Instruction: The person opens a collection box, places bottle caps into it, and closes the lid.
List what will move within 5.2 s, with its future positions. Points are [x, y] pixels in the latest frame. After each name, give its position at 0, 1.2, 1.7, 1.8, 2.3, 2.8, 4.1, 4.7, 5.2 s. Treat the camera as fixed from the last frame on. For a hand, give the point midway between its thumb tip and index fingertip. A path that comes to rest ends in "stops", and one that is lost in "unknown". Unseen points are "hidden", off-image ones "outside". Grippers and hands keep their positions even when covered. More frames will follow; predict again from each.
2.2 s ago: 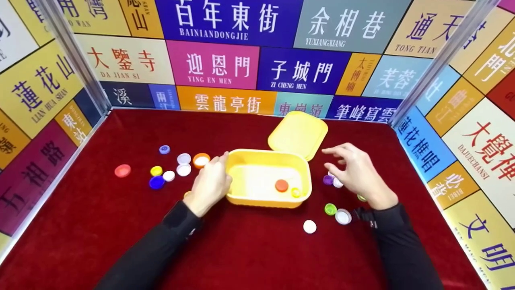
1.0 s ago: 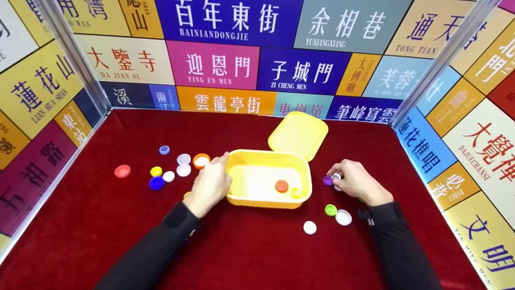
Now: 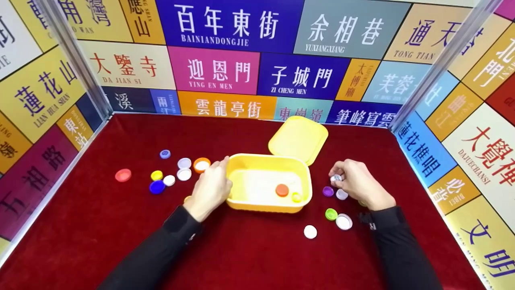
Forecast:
white bottle cap: [336, 178] [281, 185] [265, 196] [265, 196] hidden hidden hidden hidden hidden
yellow bottle cap: hidden [359, 188] [359, 188] [359, 188] [359, 188] hidden [358, 186] [357, 181] [353, 175]
right hand: [337, 176] [281, 184] [273, 186] [275, 185] [300, 176] [331, 166] [356, 182] [355, 180] [350, 171]

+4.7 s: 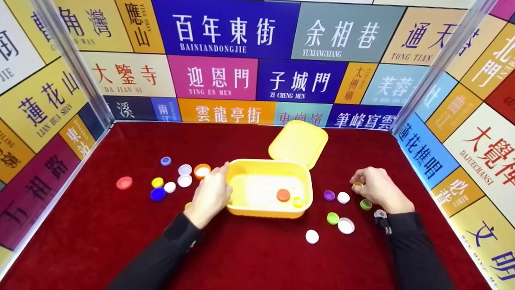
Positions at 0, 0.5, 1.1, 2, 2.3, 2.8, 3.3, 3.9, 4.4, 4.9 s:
yellow bottle cap: [358, 184] [353, 178] [328, 174] [292, 194] [293, 209] stops
white bottle cap: [344, 197] [344, 197] [344, 197] [344, 197] [344, 197] [344, 197] [344, 197] [344, 197] [343, 194] [338, 183]
right hand: [356, 183] [351, 175] [326, 172] [291, 193] [291, 193] [294, 190] [315, 176] [342, 188] [344, 191] [340, 180]

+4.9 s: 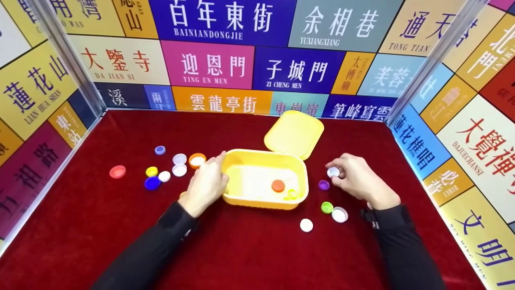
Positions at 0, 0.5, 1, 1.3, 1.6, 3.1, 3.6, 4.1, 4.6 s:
white bottle cap: [333, 172] [314, 168] [292, 182] [278, 195] [278, 195] hidden hidden hidden hidden
purple bottle cap: [323, 185] [323, 185] [323, 185] [323, 185] [323, 185] [323, 185] [325, 185] [325, 176] [290, 175]
right hand: [335, 169] [314, 165] [293, 180] [290, 184] [292, 182] [327, 178] [325, 183] [324, 174] [291, 174]

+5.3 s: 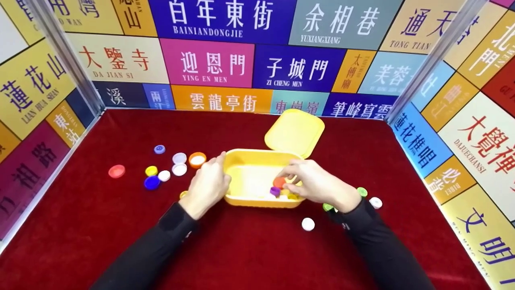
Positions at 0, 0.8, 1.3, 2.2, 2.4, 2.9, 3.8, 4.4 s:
white bottle cap: [308, 224] [308, 224] [308, 224] [300, 227] [297, 220] [297, 191] stops
right hand: [286, 181] [301, 201] [303, 219] [300, 226] [298, 222] [297, 190] [302, 184] [330, 172]

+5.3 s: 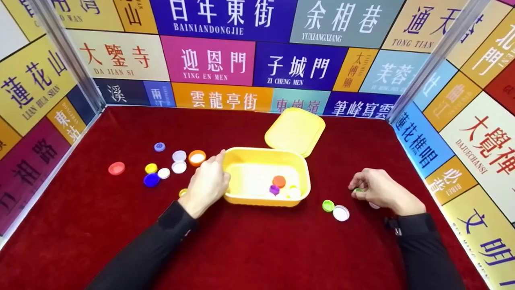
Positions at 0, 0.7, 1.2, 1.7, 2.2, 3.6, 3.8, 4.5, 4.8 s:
green and white bottle cap: [359, 191] [349, 178] [315, 171] [285, 187] [273, 188] stops
right hand: [355, 190] [349, 177] [315, 169] [288, 183] [291, 181] [321, 172] [323, 177] [327, 204] [327, 204]

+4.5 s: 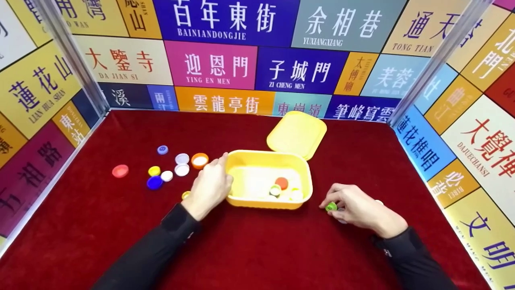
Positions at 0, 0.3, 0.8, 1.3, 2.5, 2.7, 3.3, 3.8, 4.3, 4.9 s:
green bottle cap: [331, 207] [331, 206] [331, 200] [324, 176] [294, 182] stops
right hand: [329, 207] [329, 207] [329, 200] [322, 176] [293, 170] [294, 170] [302, 166] [325, 166] [358, 179] [372, 201]

